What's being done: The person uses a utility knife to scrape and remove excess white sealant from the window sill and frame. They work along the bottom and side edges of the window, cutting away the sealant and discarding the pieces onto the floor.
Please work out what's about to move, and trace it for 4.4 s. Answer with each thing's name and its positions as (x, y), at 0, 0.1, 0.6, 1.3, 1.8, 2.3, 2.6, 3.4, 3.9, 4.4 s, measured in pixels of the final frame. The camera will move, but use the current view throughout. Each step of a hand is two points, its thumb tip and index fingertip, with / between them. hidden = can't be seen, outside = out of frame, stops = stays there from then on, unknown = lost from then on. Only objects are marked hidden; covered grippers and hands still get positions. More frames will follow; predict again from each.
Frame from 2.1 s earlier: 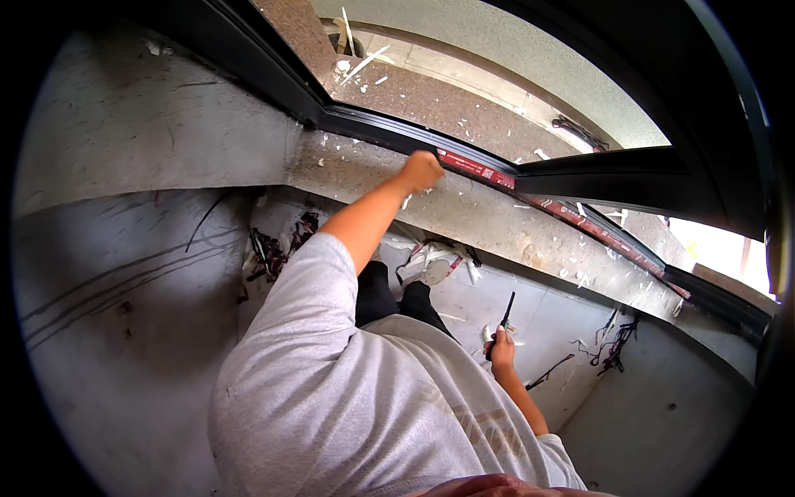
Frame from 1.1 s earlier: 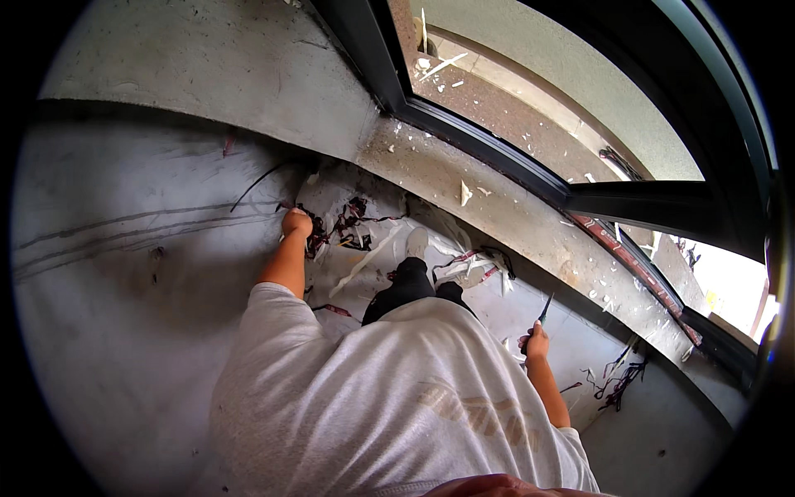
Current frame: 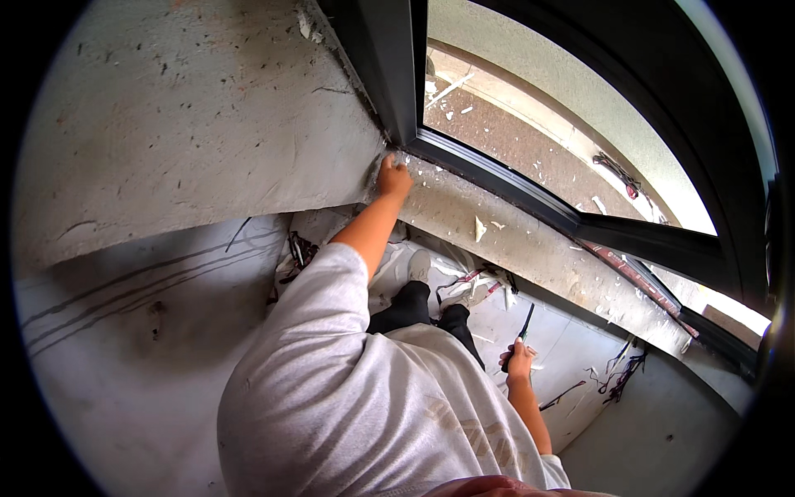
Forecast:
green-handled utility knife: (519, 339) (520, 341) (525, 350) (532, 324) (544, 287) (582, 392) (531, 417) (470, 461) (583, 451) (564, 435)
long thin red tape strip: (584, 250) (584, 250) (576, 236) (461, 237) (480, 288) (567, 320) (569, 335) (590, 395) (555, 438) (586, 353)
left hand: (399, 167)/(396, 163) (383, 154)/(377, 149) (390, 150)/(386, 146) (448, 290)/(444, 288) (380, 351)/(375, 349) (502, 311)/(494, 303) (604, 343)/(608, 334) (584, 422)/(583, 418) (590, 447)/(588, 446) (607, 377)/(604, 370)
right hand: (520, 338)/(509, 348) (521, 336)/(511, 346) (524, 351)/(515, 360) (520, 321)/(515, 334) (539, 275)/(531, 276) (573, 387)/(569, 389) (526, 412)/(521, 414) (477, 459)/(471, 459) (586, 455)/(590, 446) (562, 433)/(558, 431)

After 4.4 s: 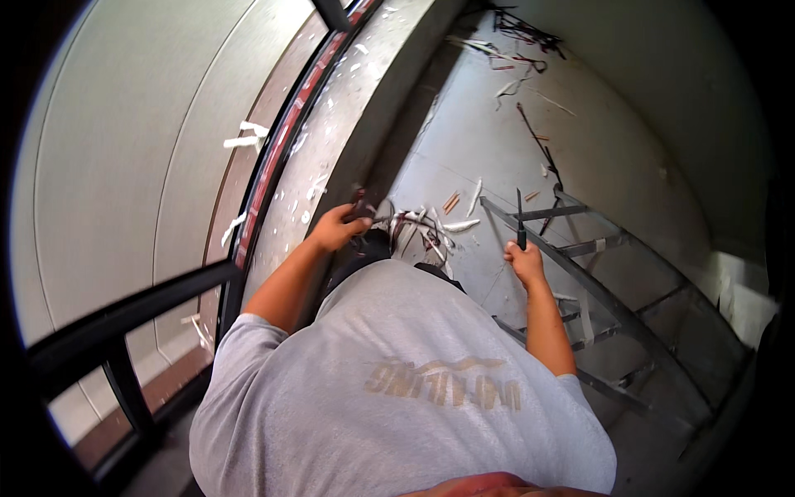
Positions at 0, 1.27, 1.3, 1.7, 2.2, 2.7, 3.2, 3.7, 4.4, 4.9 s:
green-handled utility knife: (522, 234) (520, 231) (523, 233) (451, 225) (264, 263) (263, 278) (267, 283) (287, 291) (334, 225) (349, 225)
left hand: (365, 226)/(364, 224) (257, 260)/(262, 260) (256, 258)/(261, 257) (265, 256)/(269, 256) (263, 268)/(272, 267) (263, 284)/(270, 283) (268, 291)/(274, 287) (280, 290)/(286, 293) (260, 269)/(260, 267) (258, 269)/(263, 268)
right hand: (509, 243)/(507, 247) (516, 220)/(519, 225) (517, 227)/(520, 231) (445, 238)/(452, 241) (272, 273)/(280, 273) (267, 288)/(277, 284) (268, 294)/(280, 290) (290, 298)/(296, 299) (335, 236)/(341, 242) (348, 236)/(354, 242)

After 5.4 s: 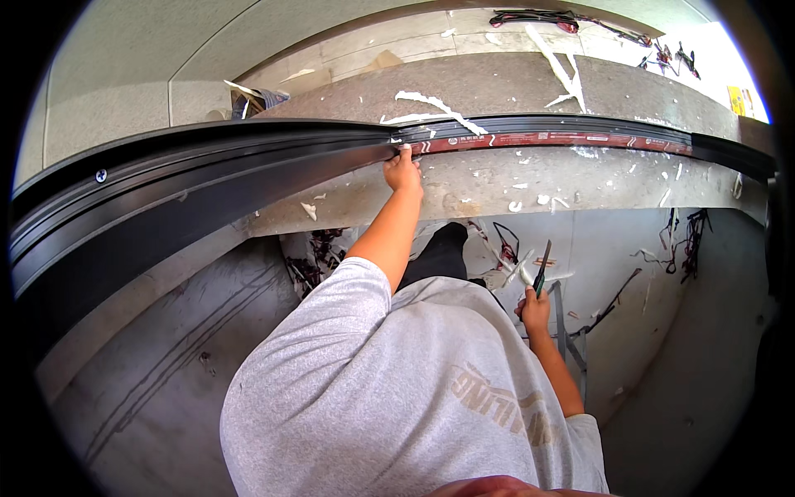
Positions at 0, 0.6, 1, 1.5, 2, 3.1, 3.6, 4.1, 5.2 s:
green-handled utility knife: (539, 281) (534, 256) (531, 245) (536, 218) (645, 209) (690, 175) (688, 171) (688, 177) (669, 250)
red protective tape strip: (553, 138) (551, 140) (553, 141) (555, 140) (570, 234) (663, 164) (665, 167) (664, 166) (652, 277)
left hand: (404, 147)/(404, 155) (403, 153)/(407, 155) (415, 156)/(418, 162) (473, 195)/(465, 203) (507, 261)/(499, 263) (632, 186)/(619, 191) (636, 187)/(622, 192) (637, 188)/(623, 192) (633, 257)/(620, 262)
right hand: (530, 286)/(527, 293) (525, 263)/(523, 271) (521, 251)/(520, 260) (526, 226)/(526, 235) (633, 199)/(631, 208) (690, 184)/(690, 183) (689, 180)/(689, 179) (688, 186)/(689, 181) (666, 253)/(663, 258)

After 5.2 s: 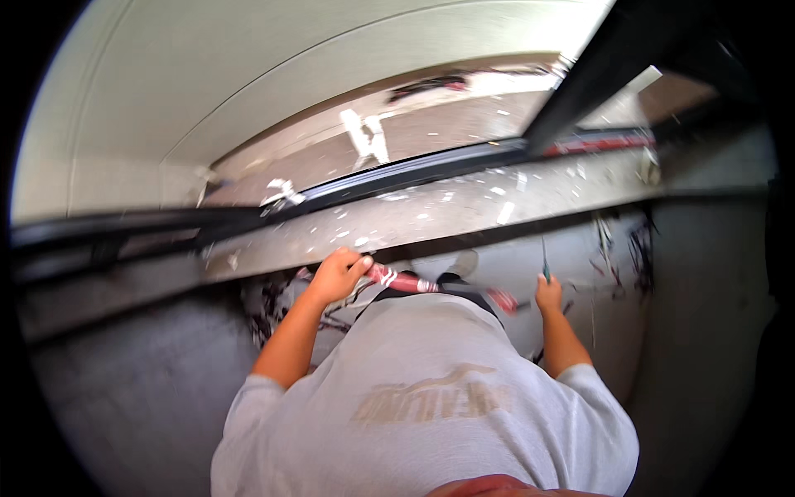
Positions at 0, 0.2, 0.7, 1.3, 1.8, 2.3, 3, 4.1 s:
green-handled utility knife: (547, 270) (540, 274) (532, 280) (561, 230) (552, 175) (535, 173) (607, 178) (648, 159)
red protective tape strip: (429, 287) (377, 260) (228, 365) hidden hidden hidden hidden hidden
left hand: (369, 265)/(365, 273) (346, 269)/(340, 270) (253, 337)/(243, 340) (384, 275)/(383, 272) (399, 290)/(393, 290) (389, 292)/(384, 294) (395, 291)/(393, 293) (424, 271)/(416, 274)
right hand: (541, 274)/(543, 281) (537, 277)/(538, 283) (527, 286)/(530, 294) (560, 230)/(551, 245) (554, 182)/(549, 192) (535, 177)/(534, 185) (605, 184)/(606, 190) (653, 173)/(655, 170)

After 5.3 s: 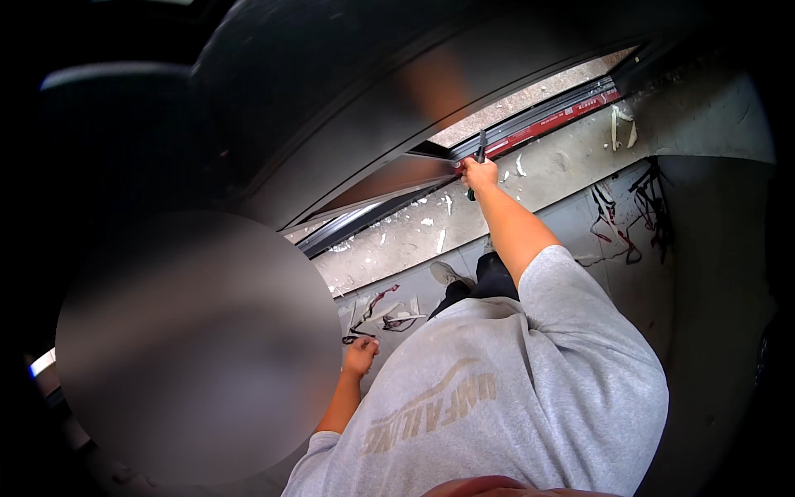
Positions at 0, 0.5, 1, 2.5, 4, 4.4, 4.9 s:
green-handled utility knife: (477, 162) (483, 161) (483, 160) (478, 169) (479, 165) (498, 169) (479, 169)
red protective tape strip: (547, 125) (547, 125) (547, 125) (547, 125) (547, 125) (569, 124) (544, 127)
left hand: (376, 341)/(376, 341) (358, 338)/(358, 337) (350, 334)/(351, 333) (368, 351)/(367, 349) (374, 351)/(374, 348) stops
right hand: (465, 159)/(467, 164) (469, 157)/(469, 163) (472, 152)/(471, 159) (473, 154)/(470, 157) (474, 151)/(472, 156) (486, 169)/(486, 172) (469, 154)/(474, 163)

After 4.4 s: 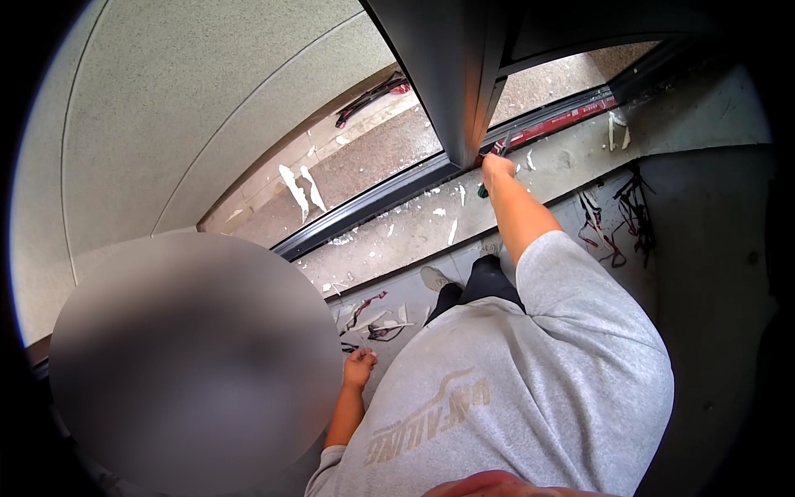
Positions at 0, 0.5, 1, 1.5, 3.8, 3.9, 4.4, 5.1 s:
green-handled utility knife: (493, 169) (479, 165) (491, 160) (599, 207) (555, 262) (557, 279) (608, 327) (627, 337)
red protective tape strip: (559, 122) (541, 122) (546, 121) (575, 143) hidden hidden hidden hidden
left hand: (375, 358)/(374, 355) (377, 354)/(375, 352) (389, 359)/(387, 357) (389, 330)/(390, 330) (399, 365)/(400, 365) (426, 357)/(427, 351) (365, 330)/(366, 332) (579, 211)/(573, 212)
right hand: (481, 170)/(482, 172) (470, 151)/(474, 160) (482, 161)/(484, 168) (606, 217)/(608, 213) (546, 275)/(549, 281) (548, 283)/(551, 288) (603, 323)/(603, 326) (626, 331)/(626, 334)

